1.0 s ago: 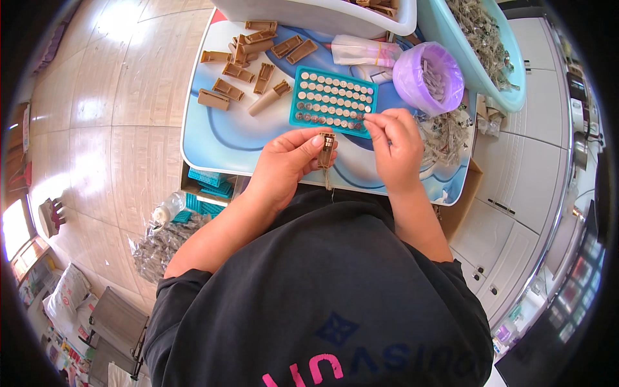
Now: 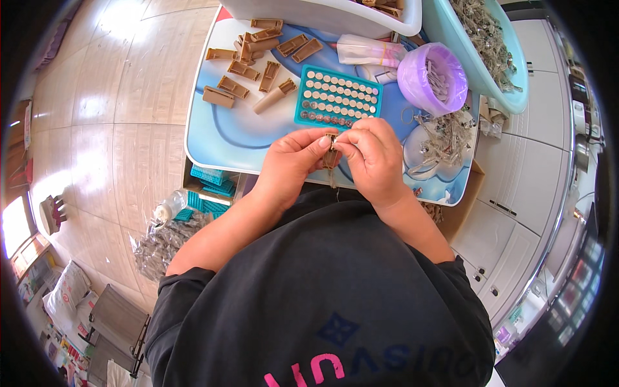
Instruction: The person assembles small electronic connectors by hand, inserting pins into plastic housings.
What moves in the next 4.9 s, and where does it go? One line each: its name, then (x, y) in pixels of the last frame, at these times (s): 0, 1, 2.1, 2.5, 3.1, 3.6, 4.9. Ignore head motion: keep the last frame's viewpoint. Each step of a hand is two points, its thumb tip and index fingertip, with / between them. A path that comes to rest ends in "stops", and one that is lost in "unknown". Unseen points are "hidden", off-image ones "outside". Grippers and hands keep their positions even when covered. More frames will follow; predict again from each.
brown plastic housing with strap: (331, 154) (296, 147) (337, 155) (335, 159) hidden hidden (352, 157)
brown plastic housing cover: (307, 50) (306, 52) (367, 143) (350, 148) (340, 155) (339, 147) (352, 152)
left hand: (325, 138)/(335, 132) (290, 131)/(301, 127) (339, 137)/(347, 131) (335, 132)/(347, 128) unknown
right hand: (338, 145)/(348, 141) (305, 62)/(315, 38) (361, 170)/(372, 119) (352, 173)/(360, 127) (344, 176)/(348, 132) (348, 172)/(351, 131) (373, 141)/(356, 138)

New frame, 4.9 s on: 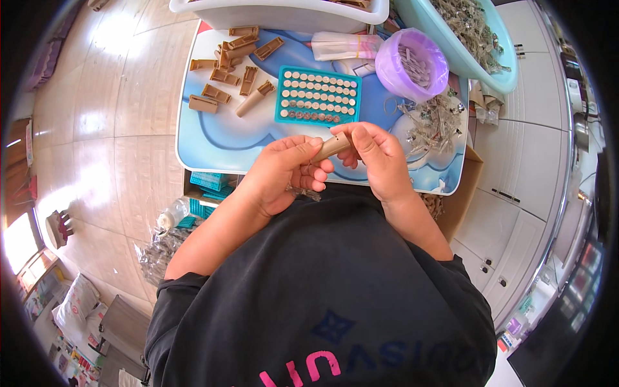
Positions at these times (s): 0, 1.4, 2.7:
left hand: (317, 139)/(325, 150) (320, 139)/(335, 144) (326, 140)/(342, 141)
right hand: (350, 132)/(336, 132) (354, 134)/(345, 133) (426, 67)/(431, 67)

